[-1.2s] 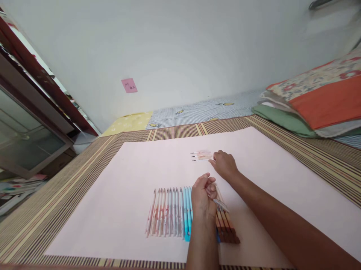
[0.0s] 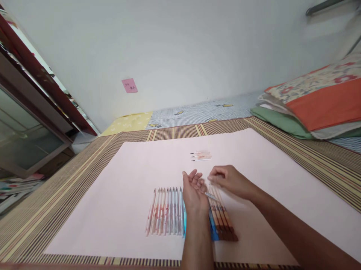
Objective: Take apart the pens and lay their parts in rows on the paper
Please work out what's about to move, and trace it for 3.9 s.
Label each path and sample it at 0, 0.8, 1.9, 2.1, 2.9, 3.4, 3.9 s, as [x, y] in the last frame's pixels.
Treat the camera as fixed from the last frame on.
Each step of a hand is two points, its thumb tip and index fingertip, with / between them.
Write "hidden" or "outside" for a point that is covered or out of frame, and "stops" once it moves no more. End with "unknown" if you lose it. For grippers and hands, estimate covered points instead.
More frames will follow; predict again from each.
patterned pen barrel: [212, 198] [216, 188] [207, 162] [205, 163] [205, 159] stops
left hand: [187, 171]/[197, 172] [190, 167]/[200, 171] [195, 174]/[195, 172] stops
right hand: [210, 172]/[213, 176] [210, 187]/[214, 190] [210, 162]/[208, 163] [209, 161]/[208, 163] [210, 158]/[208, 159] [214, 161]/[214, 163] [214, 162]/[213, 165]

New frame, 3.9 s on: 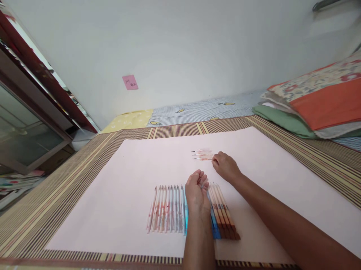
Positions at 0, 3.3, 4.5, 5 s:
pink patterned pen: [152, 210] [145, 204] [221, 174] [220, 175]
left hand: [197, 173]/[200, 171] [150, 204]/[142, 208] [213, 177]/[208, 172] [195, 168]/[205, 180]
right hand: [215, 160]/[214, 163] outside [217, 171]/[214, 177] [214, 171]/[215, 182]

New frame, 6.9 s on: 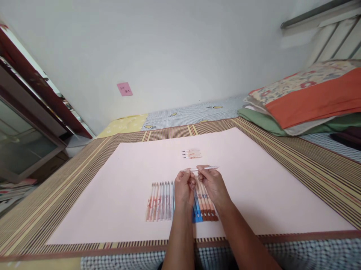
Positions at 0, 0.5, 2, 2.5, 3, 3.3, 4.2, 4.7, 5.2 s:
pink patterned pen: [202, 169] [203, 170] [193, 176] [191, 190] [197, 196] [197, 195] [198, 193] [197, 192] [195, 190]
pale pink pen grip section: hidden hidden hidden [185, 173] [209, 177] [212, 171] [198, 169] [197, 163] [195, 160]
white pen refill: hidden hidden [185, 164] [179, 164] [199, 166] [213, 161] [196, 176] [193, 176] [188, 175]
left hand: [192, 168]/[189, 172] [187, 165]/[189, 170] [179, 169]/[180, 170] [173, 166]/[173, 173] [188, 168]/[187, 172] [188, 168]/[187, 169] [192, 170]/[191, 169] [186, 172]/[186, 169] [183, 174]/[179, 168]
right hand: [198, 166]/[199, 171] [196, 169]/[196, 169] [193, 170]/[193, 174] [186, 174]/[189, 181] [204, 160]/[203, 164] [220, 157]/[219, 158] [198, 170]/[195, 166] [203, 161]/[201, 161] [201, 159]/[199, 161]

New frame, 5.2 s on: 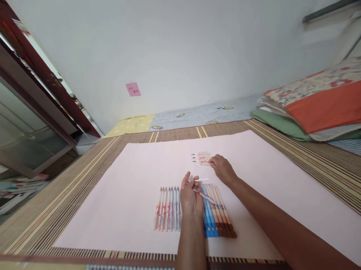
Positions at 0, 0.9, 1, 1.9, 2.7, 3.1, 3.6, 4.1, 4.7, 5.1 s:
pink patterned pen: [208, 198] [207, 197] [207, 197] [207, 199] [208, 199] [209, 200] [209, 200] [213, 194] [215, 183] [211, 171]
white pen refill: [200, 180] [201, 179] [200, 179] [207, 167] [204, 165] stops
left hand: [194, 179]/[189, 173] [196, 181]/[194, 173] [197, 180]/[193, 173] [194, 177]/[187, 172] [196, 178]/[194, 174] [196, 179]/[195, 174] [196, 177]/[195, 175] [185, 172]/[192, 170] [207, 177]/[206, 179] [201, 175]/[197, 172]
right hand: [212, 163]/[210, 165] [213, 163]/[210, 163] [213, 163]/[211, 163] [218, 166]/[216, 169] [215, 164]/[214, 166] [214, 164]/[214, 166] [214, 165]/[214, 167] [209, 195]/[209, 199] [213, 184]/[212, 184] [215, 170]/[214, 172]

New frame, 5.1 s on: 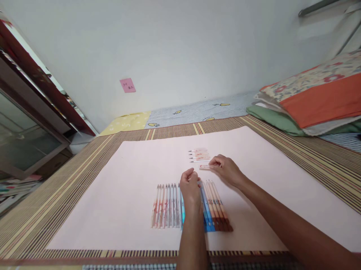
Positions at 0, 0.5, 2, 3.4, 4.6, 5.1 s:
pink patterned pen: [208, 168] [205, 163] stops
left hand: [198, 172]/[194, 169] [195, 172]/[194, 171] [195, 172]/[195, 171] [195, 172]/[195, 171] [207, 174]/[199, 187] [226, 191]/[224, 201]
right hand: [211, 166]/[211, 168] [209, 161]/[209, 164] [205, 162]/[206, 165] [207, 161]/[207, 163] [240, 166]/[235, 169] [237, 160]/[233, 163]

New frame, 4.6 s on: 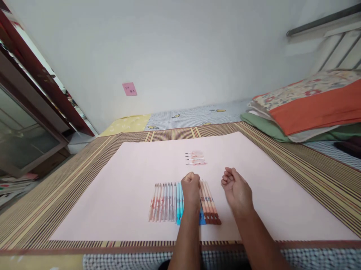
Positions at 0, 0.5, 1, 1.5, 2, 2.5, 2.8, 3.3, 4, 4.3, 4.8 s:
peach patterned pen: [152, 202] [152, 202] [152, 202] [151, 203] [151, 202] [150, 202] [157, 187] [194, 166] [206, 169] stops
left hand: [200, 174]/[193, 185] [214, 187]/[212, 196] [152, 196]/[148, 202] [153, 196]/[147, 203] [153, 195]/[145, 204] [153, 196]/[143, 205] [156, 181]/[151, 189] [194, 166]/[190, 166] [198, 171]/[194, 169] [196, 169]/[196, 176] [195, 169]/[194, 174]
right hand: [230, 167]/[226, 170] [228, 162]/[224, 165] [228, 161]/[225, 163] [229, 161]/[226, 161] [229, 160]/[226, 161] [227, 160]/[224, 162] [227, 159]/[224, 162] [216, 158]/[209, 163] [205, 166]/[203, 170] stops

